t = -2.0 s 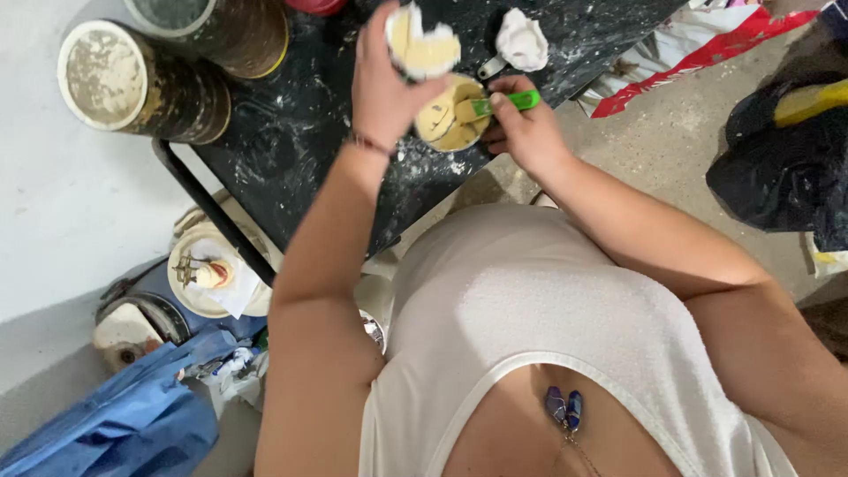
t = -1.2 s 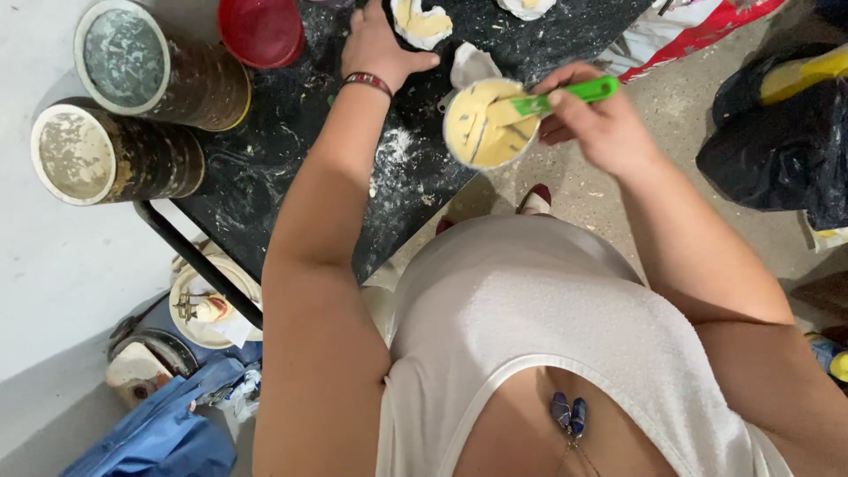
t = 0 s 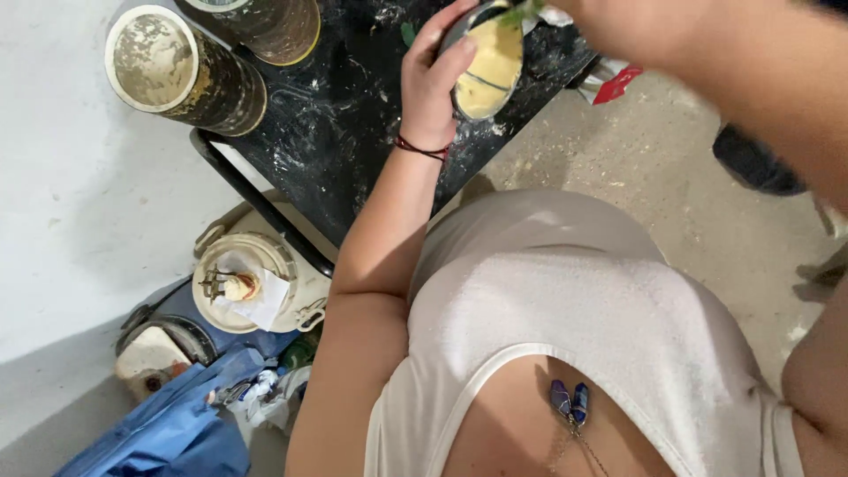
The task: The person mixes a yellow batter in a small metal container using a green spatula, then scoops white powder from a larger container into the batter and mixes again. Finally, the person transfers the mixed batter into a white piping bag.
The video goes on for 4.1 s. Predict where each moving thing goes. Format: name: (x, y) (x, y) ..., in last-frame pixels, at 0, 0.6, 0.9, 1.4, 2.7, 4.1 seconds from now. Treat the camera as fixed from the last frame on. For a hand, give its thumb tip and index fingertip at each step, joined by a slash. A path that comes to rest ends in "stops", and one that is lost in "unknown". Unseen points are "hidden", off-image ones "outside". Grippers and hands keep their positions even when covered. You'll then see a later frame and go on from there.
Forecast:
small grey mixing bowl: (484, 62) (548, 14) (586, 12) (597, 13) (440, 17) (461, 53)
green spatula: (519, 13) (562, 63) outside (618, 21) (515, 13) outside
left hand: (471, 48)/(469, 8) (503, 24)/outside outside outside (399, 13)/outside (422, 48)/(429, 30)
right hand: (548, 18)/(555, 10) (591, 74)/(580, 87) outside (636, 18)/(630, 27) (538, 23)/(529, 31) outside

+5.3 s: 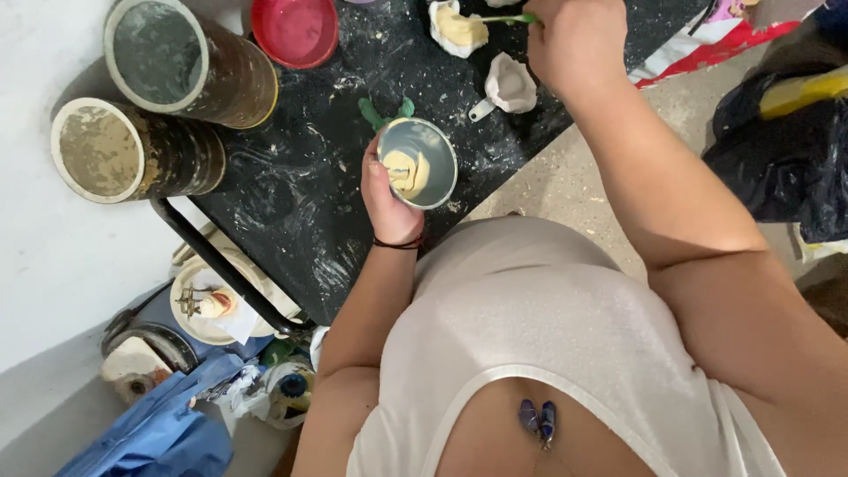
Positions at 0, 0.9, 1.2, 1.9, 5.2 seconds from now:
green spatula: (514, 19) (521, 21) (511, 22) (490, 1) hidden
right hand: (544, 29)/(549, 33) (553, 29)/(546, 32) (540, 28)/(529, 31) outside unknown

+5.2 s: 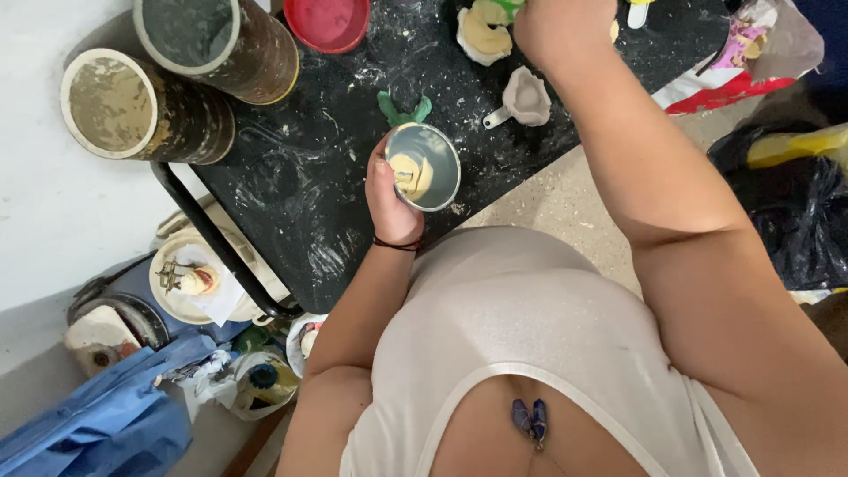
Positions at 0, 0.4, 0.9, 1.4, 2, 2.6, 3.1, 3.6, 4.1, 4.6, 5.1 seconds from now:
small grey mixing bowl: (421, 167) (420, 171) (430, 170) (454, 149) (496, 202) (452, 182) (452, 169) (454, 177) stops
green spatula: hidden (510, 18) (537, 28) (484, 138) (523, 180) (523, 173) (512, 150) (541, 142) (533, 165) (382, 242) (399, 246)
tall brown powder canister with white rim: (143, 110) (143, 110) (143, 110) (143, 110) (143, 110) (143, 110) (143, 110) (195, 156) (251, 245) (358, 258) (366, 249)
left hand: (383, 164)/(398, 134) (380, 167)/(397, 135) (391, 167)/(406, 135) (405, 137)/(444, 117) (461, 193)/(485, 165) (426, 201)/(410, 165) (399, 181)/(423, 159) (172, 141)/(141, 132) (284, 280)/(250, 255) (394, 293)/(370, 284) (406, 288)/(384, 274)

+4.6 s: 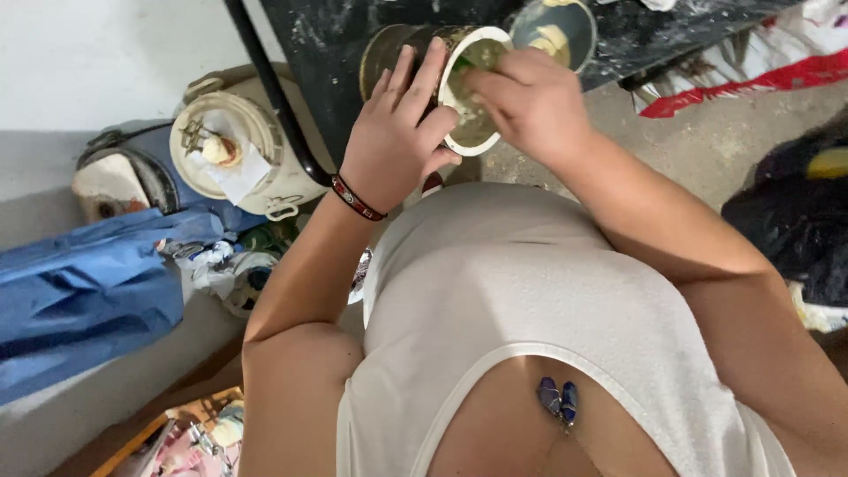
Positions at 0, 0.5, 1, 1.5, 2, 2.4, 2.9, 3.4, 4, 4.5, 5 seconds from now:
green spatula: (474, 61) (477, 97) (505, 81) (623, 27) (635, 18) (462, 65) (479, 95) (541, 60) (607, 25) (473, 96) (492, 91)
tall brown powder canister with white rim: (437, 82) (440, 76) (443, 75) (438, 65) (439, 71) (437, 74) (442, 75) (441, 72) (436, 71) (442, 81) (441, 79)
left hand: (454, 157)/(440, 124) (468, 152)/(456, 118) (466, 146)/(451, 116) (453, 129)/(438, 102) (453, 141)/(440, 107) (465, 149)/(448, 118) (471, 145)/(454, 117) (467, 141)/(454, 109) (455, 134)/(437, 105) (470, 147)/(453, 126) (468, 146)/(452, 121)
right hand: (471, 82)/(466, 78) (479, 88)/(476, 90) (531, 68)/(526, 68) (667, 13)/(670, 26) (677, 22)/(720, 60) (471, 81)/(479, 77) (493, 83)/(488, 84) (585, 48)/(575, 48) (640, 50)/(640, 33) (481, 102)/(471, 87) (521, 79)/(515, 75)

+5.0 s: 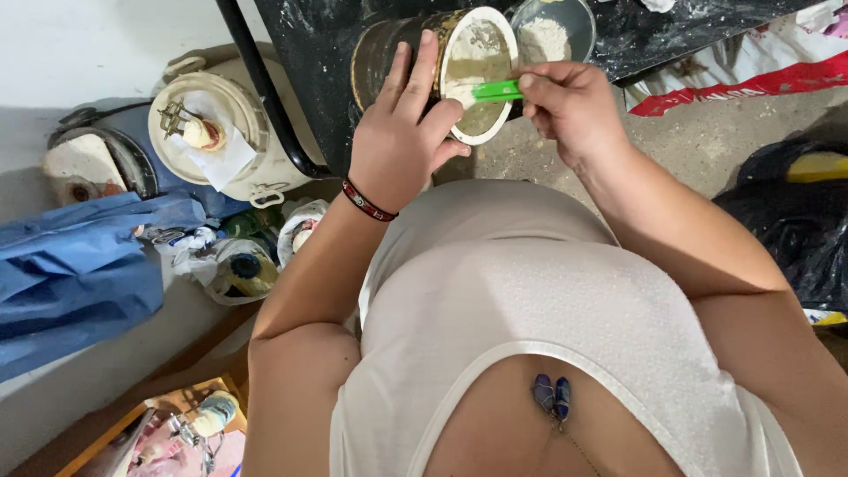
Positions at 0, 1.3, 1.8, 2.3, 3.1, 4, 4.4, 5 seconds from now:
small grey mixing bowl: (553, 34) (553, 34) (553, 34) (553, 34) (512, 38) (519, 20) stops
green spatula: (492, 90) (594, 44) (529, 27) stops
tall brown powder canister with white rim: (439, 73) (415, 63) outside outside outside stops
left hand: (464, 144)/(449, 119) (430, 126)/(396, 105) (282, 27)/(251, 17) outside (476, 62)/(467, 37) (484, 52)/(501, 11) (483, 25)/(488, 29) (455, 57)/(464, 38)
right hand: (521, 79)/(515, 74) (636, 38)/(627, 28) (599, 24)/(584, 52) (596, 5)/outside outside (604, 48)/(635, 31) (597, 53)/(634, 39) (598, 59)/(629, 41)

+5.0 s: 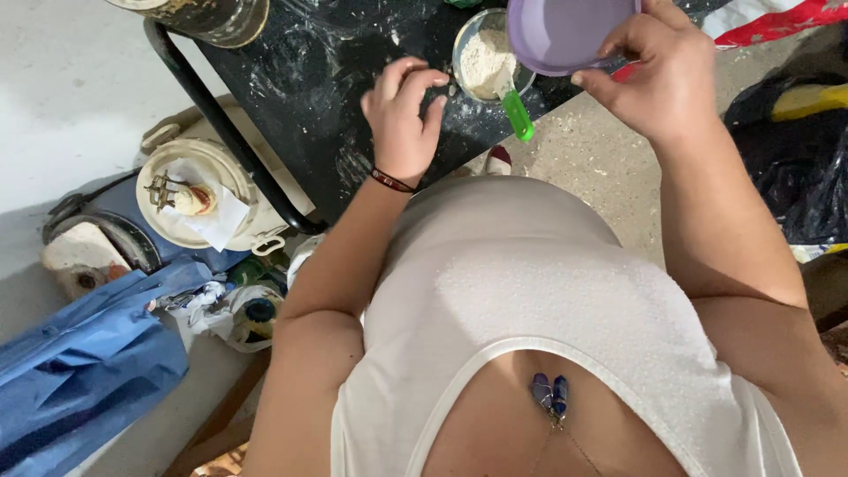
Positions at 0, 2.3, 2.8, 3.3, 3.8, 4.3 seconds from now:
green spatula: (513, 106) (513, 106) (527, 65) (535, 34) (508, 76) (516, 59)
left hand: (437, 98)/(442, 80) (424, 128)/(412, 112) (493, 119)/(451, 10) (505, 113)/(474, 8) (506, 107)/(474, 10) (506, 105)/(475, 11)
right hand: (579, 77)/(609, 57) outside (523, 76)/(516, 60) (530, 44)/(529, 32) (501, 89)/(494, 82) (494, 77)/(493, 70)

